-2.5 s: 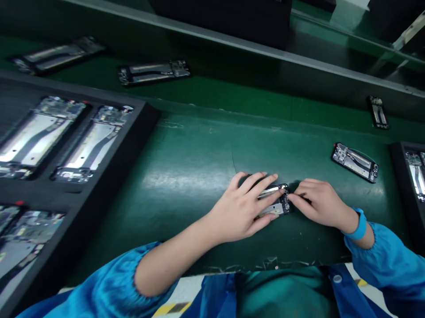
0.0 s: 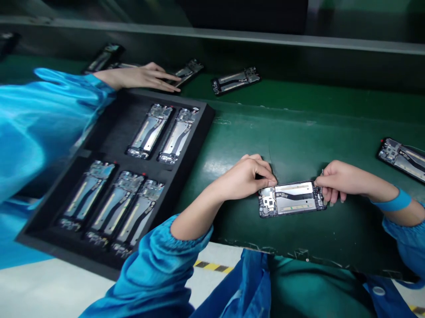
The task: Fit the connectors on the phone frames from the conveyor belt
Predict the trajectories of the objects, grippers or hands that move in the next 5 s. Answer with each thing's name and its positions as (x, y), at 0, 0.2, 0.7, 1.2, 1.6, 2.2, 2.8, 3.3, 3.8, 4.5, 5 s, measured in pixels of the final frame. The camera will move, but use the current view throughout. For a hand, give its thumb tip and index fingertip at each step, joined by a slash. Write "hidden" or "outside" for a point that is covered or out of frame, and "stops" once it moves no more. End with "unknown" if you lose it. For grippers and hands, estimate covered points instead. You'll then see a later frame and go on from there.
open black phone frame: (292, 198) (292, 198) (292, 199) (294, 197) (295, 198) (301, 200) (330, 191) (331, 193) (320, 172) (379, 75) (379, 75)
open black phone frame: (236, 80) (236, 80) (236, 80) (236, 80) (236, 80) (236, 80) (236, 80) (236, 80) (236, 80) (287, 107) (322, 183)
left hand: (275, 184)/(277, 188) (275, 183)/(276, 187) (275, 184)/(278, 187) (277, 183)/(279, 188) (278, 182)/(281, 189) (307, 175)/(308, 180) (308, 178)/(307, 178) (310, 178)/(310, 179) (300, 147)/(297, 143) (285, 127)/(265, 94) (308, 181)/(313, 160)
right hand: (317, 187)/(323, 198) (317, 186)/(323, 198) (317, 186)/(322, 198) (316, 186)/(322, 198) (315, 187)/(321, 198) (313, 185)/(320, 195) (317, 176)/(315, 184) (318, 174)/(323, 186) (327, 151)/(330, 161) (325, 128)/(321, 133) (341, 151)/(336, 164)

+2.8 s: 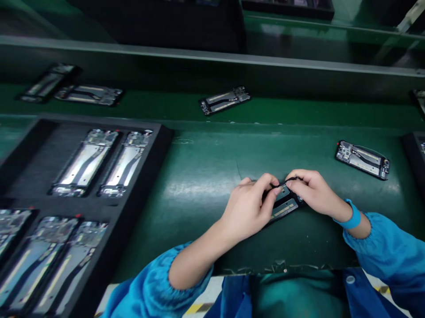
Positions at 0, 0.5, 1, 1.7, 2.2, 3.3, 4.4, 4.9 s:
open black phone frame: (277, 205) (276, 207) (278, 185) (309, 96) stops
open black phone frame: (224, 100) (224, 100) (224, 100) (245, 125) (281, 194) (274, 205) stops
left hand: (277, 189)/(277, 189) (278, 189)/(279, 189) (267, 159)/(265, 155) (252, 141)/(228, 111) (280, 190)/(283, 169) (292, 187)/(289, 192) (289, 190)/(288, 196) (289, 183)/(290, 188)
right hand: (286, 185)/(286, 193) (287, 183)/(293, 194) (292, 160)/(297, 168) (291, 138)/(288, 143) (305, 157)/(305, 170) (300, 194)/(305, 206) (299, 191)/(308, 202) (298, 190)/(307, 200)

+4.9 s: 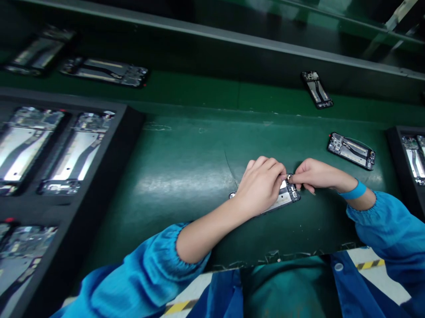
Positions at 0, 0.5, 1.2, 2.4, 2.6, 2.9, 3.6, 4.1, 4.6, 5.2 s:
thin black pick tool: hidden hidden (307, 177) (298, 169) (295, 168) stops
left hand: (282, 175)/(283, 180) (285, 177)/(285, 173) (284, 213)/(288, 182) (282, 206)/(288, 184) (283, 207)/(289, 186) (258, 186)/(261, 182) (249, 181)/(250, 187) (249, 181)/(251, 187) (272, 173)/(278, 180) (257, 179)/(259, 184)
right hand: (290, 181)/(299, 191) (293, 175)/(297, 189) (299, 178)/(304, 191) (292, 180)/(299, 190) stops

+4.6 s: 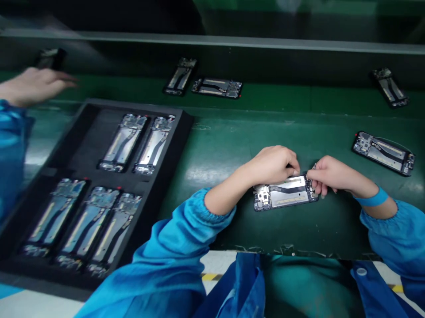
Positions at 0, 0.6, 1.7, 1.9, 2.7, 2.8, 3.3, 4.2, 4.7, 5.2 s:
open black phone frame: (286, 193) (288, 189) (288, 191) (289, 190) (302, 182) (303, 183) (300, 132) (363, 55) stops
open black phone frame: (217, 87) (217, 87) (217, 87) (217, 87) (217, 87) (217, 87) (217, 87) (253, 111) (280, 183) (289, 187)
left hand: (291, 171)/(296, 178) (277, 175)/(278, 180) (297, 171)/(301, 175) (294, 176)/(293, 175) (304, 172)/(303, 172) (305, 171)/(304, 172) (279, 118)/(278, 114) (257, 123)/(254, 127) (291, 182)/(293, 176) (299, 180)/(305, 152)
right hand: (308, 180)/(313, 191) (308, 180)/(312, 191) (306, 179)/(311, 189) (311, 175)/(312, 187) (313, 168)/(315, 181) (313, 168)/(319, 181) (321, 125)/(324, 135) (303, 110)/(299, 116) unknown

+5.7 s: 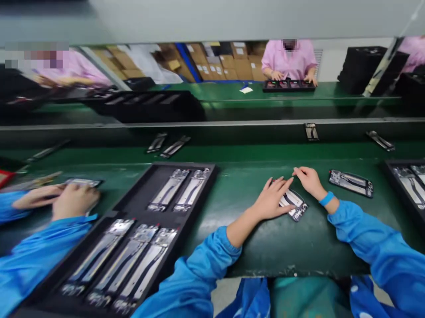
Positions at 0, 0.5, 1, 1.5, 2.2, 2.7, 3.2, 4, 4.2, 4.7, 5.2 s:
open black phone frame: (289, 201) (278, 206) (282, 208) (282, 208) (281, 207) (278, 207) (277, 207) (277, 208) (277, 208) (275, 205) (276, 205)
left hand: (295, 209)/(293, 180) (287, 208)/(279, 185) (297, 208)/(296, 194) (295, 201)/(294, 204) (297, 204)/(294, 206) (297, 208)/(295, 212) (297, 209)/(296, 213) (295, 204)/(296, 208) (297, 201)/(297, 206) (295, 200)/(297, 197) (297, 219)/(301, 206)
right hand: (294, 169)/(293, 176) (301, 184)/(307, 194) (298, 221)/(310, 214) (299, 222)/(310, 215) (305, 211)/(313, 220) (304, 209)/(310, 219) (303, 210)/(309, 219) (302, 208)/(309, 216) (301, 209)/(309, 217) (303, 199)/(302, 210) (303, 211)/(310, 220)

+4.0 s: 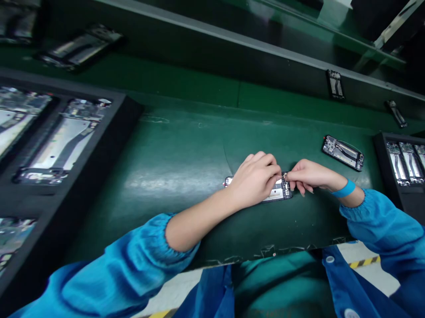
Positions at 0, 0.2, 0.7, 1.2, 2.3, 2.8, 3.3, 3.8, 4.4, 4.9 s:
thin black pick tool: hidden hidden hidden (299, 187) (297, 172) (299, 171) (299, 172) (298, 175) (300, 168) (313, 155)
left hand: (279, 175)/(278, 179) (281, 171)/(279, 177) (280, 171)/(281, 167) (279, 193)/(285, 178) (280, 194)/(285, 178) (280, 192)/(284, 178) stops
right hand: (285, 179)/(293, 190) (284, 181)/(292, 190) (291, 172)/(288, 183) (288, 185)/(294, 194) (286, 171)/(295, 182) (287, 170)/(296, 182) (288, 170)/(297, 182) (287, 171)/(297, 183) (289, 167)/(301, 181) (296, 160)/(293, 175)

